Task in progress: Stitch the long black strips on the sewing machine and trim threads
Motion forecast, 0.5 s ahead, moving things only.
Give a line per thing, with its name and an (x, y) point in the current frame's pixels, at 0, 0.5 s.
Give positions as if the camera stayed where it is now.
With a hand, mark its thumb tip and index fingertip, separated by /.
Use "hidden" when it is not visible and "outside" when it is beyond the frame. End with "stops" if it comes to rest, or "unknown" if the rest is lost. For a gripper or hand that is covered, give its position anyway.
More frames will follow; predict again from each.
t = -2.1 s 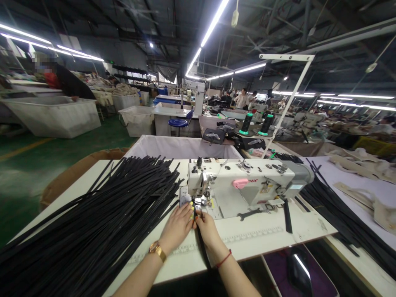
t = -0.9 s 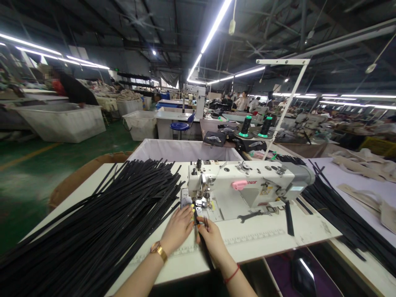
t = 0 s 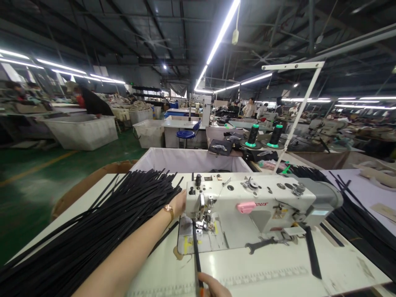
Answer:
long black strip: (198, 265) (197, 255)

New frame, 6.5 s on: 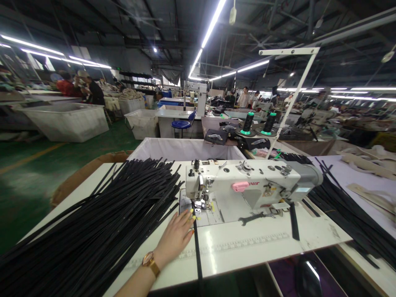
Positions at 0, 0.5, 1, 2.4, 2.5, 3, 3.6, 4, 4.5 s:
long black strip: (198, 252) (198, 252) (199, 253) (194, 207) stops
small thread snips: hidden hidden (225, 275) (207, 248) stops

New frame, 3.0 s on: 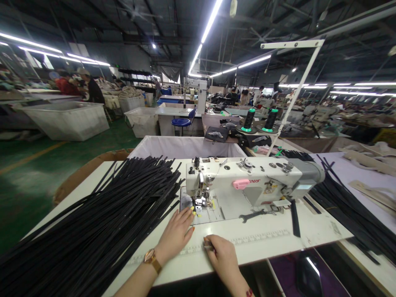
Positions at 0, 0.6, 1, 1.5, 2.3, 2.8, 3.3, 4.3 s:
left hand: (192, 227)/(197, 215) (192, 227)/(196, 216) (192, 226)/(194, 211) (192, 223)/(195, 211) (192, 222)/(195, 211) (188, 213)/(193, 206) (194, 194)/(198, 193) (186, 193)/(183, 197)

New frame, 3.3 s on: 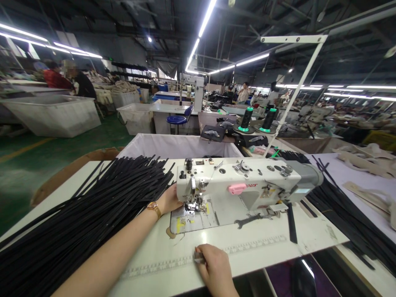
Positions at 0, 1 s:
left hand: (187, 198)/(191, 197) (178, 198)/(175, 201)

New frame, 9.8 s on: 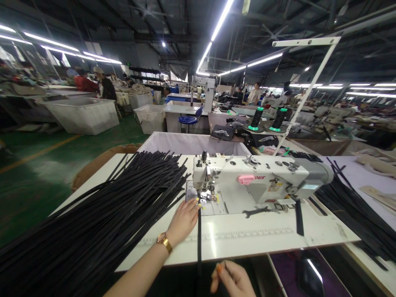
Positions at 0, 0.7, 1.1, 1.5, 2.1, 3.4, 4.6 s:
long black strip: (199, 239) (200, 214) (200, 202) (199, 198) (200, 197) stops
small thread snips: (222, 266) (216, 233) (217, 233) (217, 233) (216, 233) (216, 233) (218, 227)
right hand: (219, 257)/(215, 278) (217, 230)/(218, 237) (217, 230)/(218, 237) (217, 230)/(218, 237) (217, 230)/(217, 237) (217, 231)/(217, 237) (218, 225)/(215, 226)

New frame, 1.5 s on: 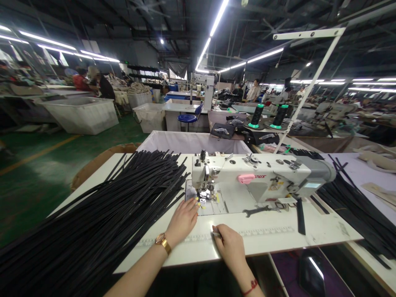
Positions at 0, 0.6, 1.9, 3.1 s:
right hand: (217, 230)/(217, 237) (217, 230)/(217, 237) (217, 231)/(217, 237) (218, 225)/(215, 226)

